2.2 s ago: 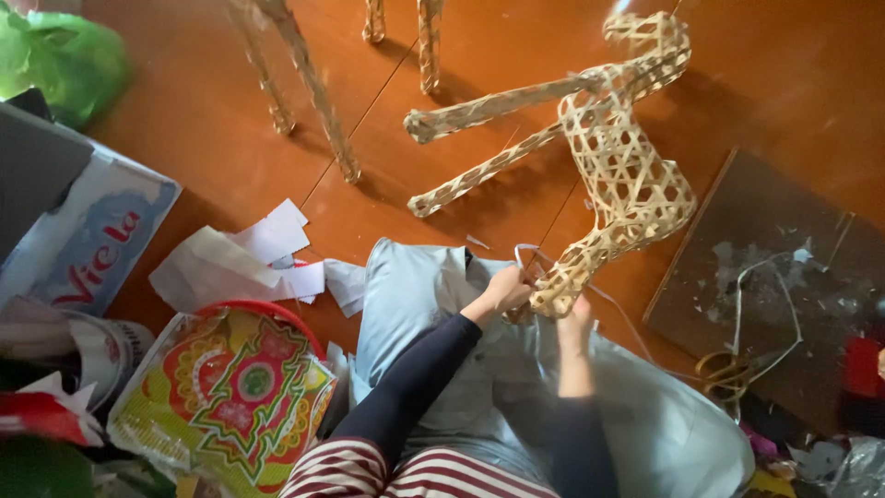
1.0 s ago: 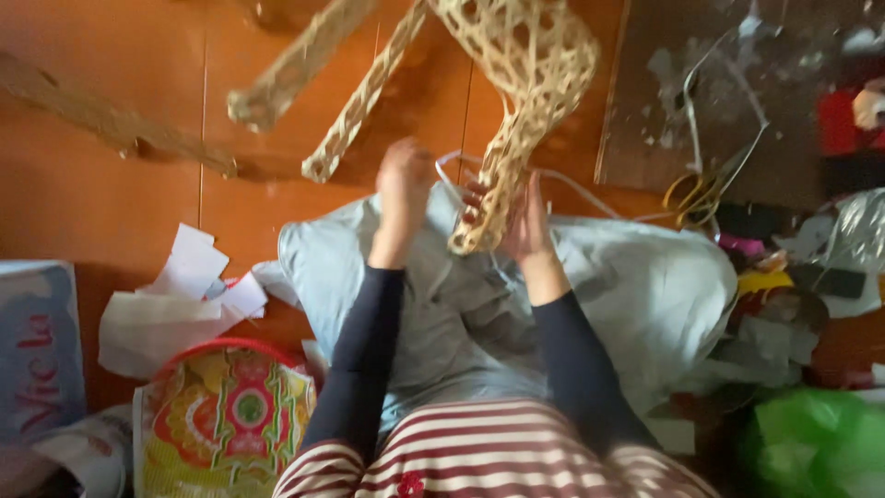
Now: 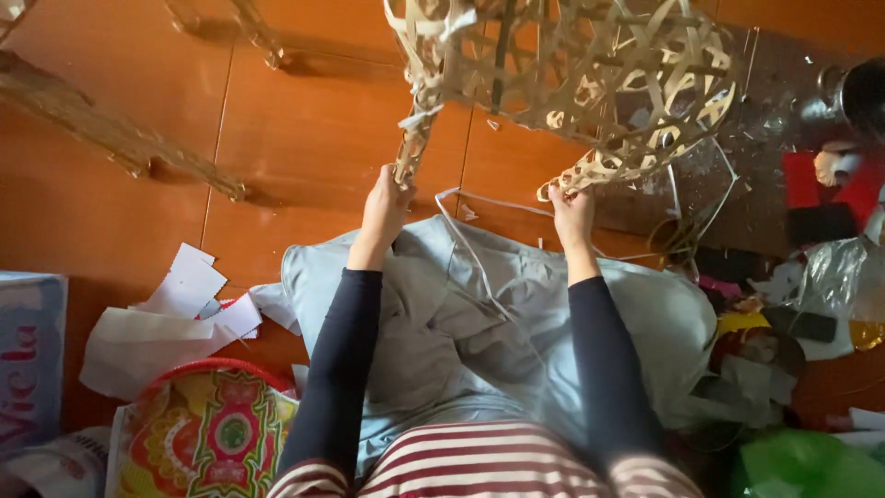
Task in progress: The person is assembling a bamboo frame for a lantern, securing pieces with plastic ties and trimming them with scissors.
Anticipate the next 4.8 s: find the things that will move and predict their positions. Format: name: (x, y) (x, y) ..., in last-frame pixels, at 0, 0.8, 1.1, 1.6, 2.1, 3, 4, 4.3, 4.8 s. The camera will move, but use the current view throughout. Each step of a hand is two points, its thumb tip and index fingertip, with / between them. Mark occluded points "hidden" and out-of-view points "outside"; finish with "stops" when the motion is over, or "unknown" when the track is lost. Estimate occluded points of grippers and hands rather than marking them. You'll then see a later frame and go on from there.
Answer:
woven bamboo animal frame: (567, 69) (550, 68) (529, 71) (487, 88) (532, 89) (582, 93) (565, 66) (561, 56) (558, 42)
left hand: (412, 186)/(400, 169) (414, 188)/(404, 169) (417, 189)/(403, 167) (414, 193)/(405, 173) (415, 195)/(391, 162) (422, 213)/(416, 195) (412, 226)/(407, 211) (411, 229)/(398, 209) (413, 233)/(397, 215)
right hand: (552, 187)/(559, 183) (594, 152)/(589, 155) (606, 124)/(592, 118) (615, 91)/(598, 73) (593, 152)/(584, 143) (551, 206)/(559, 199) (534, 220)/(576, 194) (530, 216)/(568, 187) (532, 220)/(568, 196)

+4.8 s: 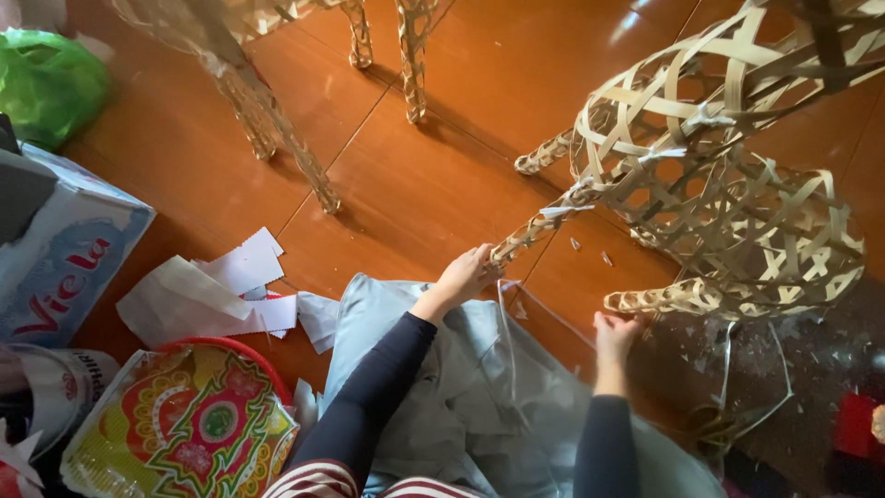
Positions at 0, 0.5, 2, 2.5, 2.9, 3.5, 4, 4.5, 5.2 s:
woven bamboo animal frame: (705, 180) (705, 188) (717, 182) (709, 178) (692, 180) (694, 205) (673, 228) (631, 205) (630, 204)
left hand: (504, 274)/(496, 253) (497, 281)/(492, 251) (491, 277)/(484, 255) (488, 271)/(490, 249) (500, 275)/(498, 262) (496, 270)/(498, 258) (494, 274)/(499, 248) (505, 139)/(513, 134) (453, 228)/(477, 200)
right hand: (598, 313)/(638, 307) (598, 312)/(639, 310) (601, 311)/(644, 303) (599, 325)/(640, 317) (638, 287)/(677, 280) (647, 295)/(675, 289) (620, 306)/(646, 301) (620, 304)/(626, 304) (640, 311)/(675, 296)

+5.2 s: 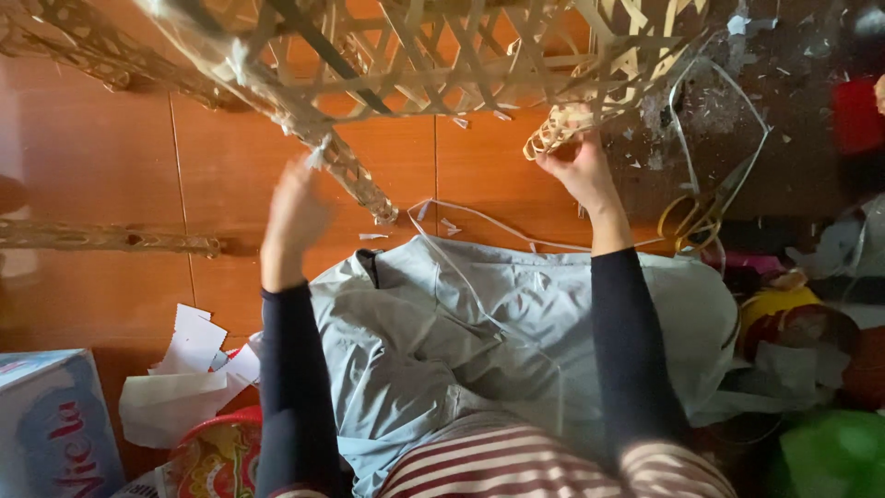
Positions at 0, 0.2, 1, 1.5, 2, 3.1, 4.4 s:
woven bamboo animal frame: (456, 55) (468, 39) (497, 70) (508, 76) (514, 84) (530, 10) (501, 46)
left hand: (324, 196)/(321, 157) (350, 203)/(346, 174) (497, 223)/(520, 237) (513, 260)/(523, 243) (509, 261)/(506, 241) (373, 161)/(346, 132) (389, 193)/(359, 162)
right hand: (534, 152)/(558, 114) (514, 141)/(539, 92) (561, 114)/(520, 125) (557, 108)/(530, 122) (553, 106)/(529, 120) (527, 143)/(535, 122) (542, 179)/(570, 151)

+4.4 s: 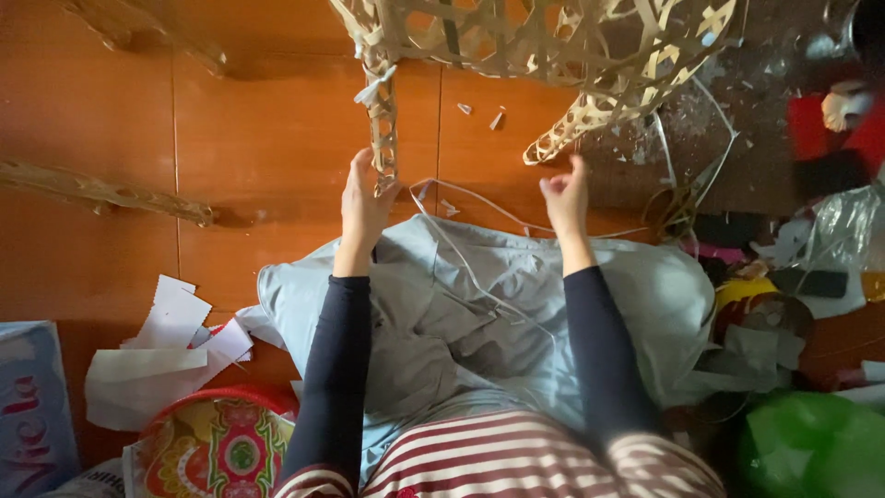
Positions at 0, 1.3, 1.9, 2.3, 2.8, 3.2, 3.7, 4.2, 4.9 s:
woven bamboo animal frame: (532, 39) outside outside outside outside outside outside outside outside
long white plastic tie: (454, 187) (524, 215) (519, 258) (490, 242) (438, 205) (419, 188) (407, 204) (403, 205) (420, 212)
left hand: (396, 182)/(369, 148) (461, 226)/(464, 222) (405, 137)/(375, 86) (416, 142)/(401, 120) (349, 57)/(344, 31) (350, 49)/(343, 30) (349, 38)/outside (340, 27)/(322, 26) (326, 96)/(317, 75)
right hand: (544, 178)/(573, 152) (581, 209)/(565, 212) (652, 241)/(652, 240) (602, 231)/(604, 226) (474, 106)/(484, 117) (403, 34)/(390, 36) (384, 31)/(375, 48) (385, 45)/(372, 41) (391, 25)/(381, 17)

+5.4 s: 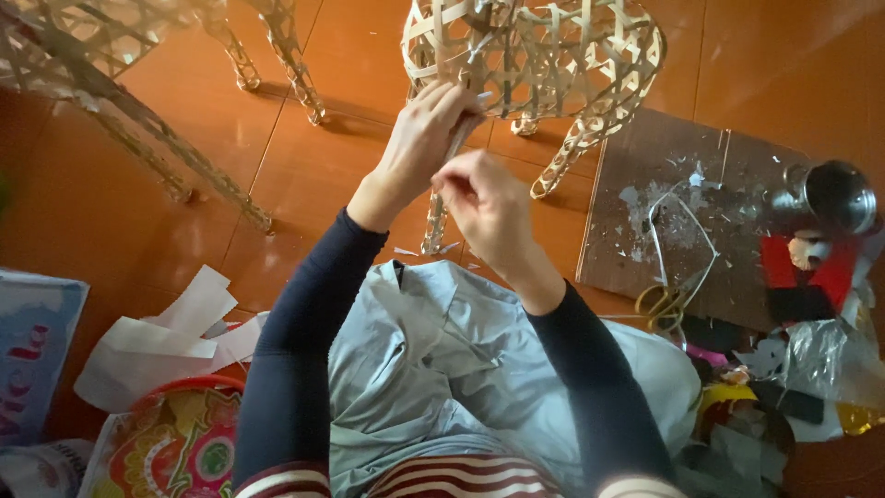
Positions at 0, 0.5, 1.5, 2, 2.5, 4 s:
woven bamboo animal frame: (532, 62) (537, 65) (542, 66) (543, 70) (552, 73) (529, 73)
long white plastic tie: (454, 149) (469, 231) (470, 228) (481, 231) (480, 246) (511, 85)
left hand: (480, 120)/(470, 106) (469, 112)/(452, 105) (471, 115)/(464, 114) (467, 119)/(467, 109) (474, 109)/(471, 98) (453, 104)/(445, 73)
right hand: (458, 165)/(460, 161) (470, 112)/(476, 114) (500, 88)/(500, 94) (481, 91)/(488, 96) (483, 100)/(489, 113) (464, 108)/(468, 102)

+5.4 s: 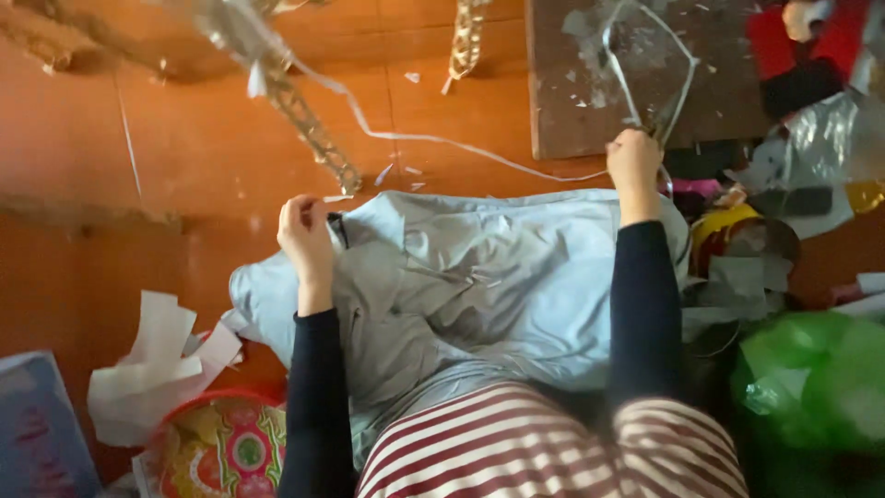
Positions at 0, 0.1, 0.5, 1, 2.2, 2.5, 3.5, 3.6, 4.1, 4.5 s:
woven bamboo animal frame: (318, 21) (318, 21) (318, 21) (318, 21) (318, 21) (318, 21) (332, 30) (315, 43) (319, 33) (264, 13)
long white plastic tie: (415, 137) (415, 137) (415, 137) (382, 173) (320, 249) stops
gold-handled scissors: (661, 127) (654, 133) (640, 141) (568, 131) (580, 150) (598, 160) stops
left hand: (316, 201)/(314, 201) (317, 202)/(315, 201) (291, 183)/(287, 184) (225, 38)/(220, 58) (339, 253)/(329, 250) (284, 251)/(280, 249) (324, 196)/(281, 165) (326, 187)/(279, 157) (312, 168)/(286, 152) (292, 165)/(220, 119)
right hand: (610, 143)/(615, 146) (627, 148)/(647, 138) (623, 141)/(658, 134) (556, 166)/(548, 152) (573, 160)/(590, 137) (546, 138)/(557, 123) (389, 105)/(389, 102) (391, 125)/(393, 125) (393, 134)/(395, 111) (412, 88)/(417, 14)

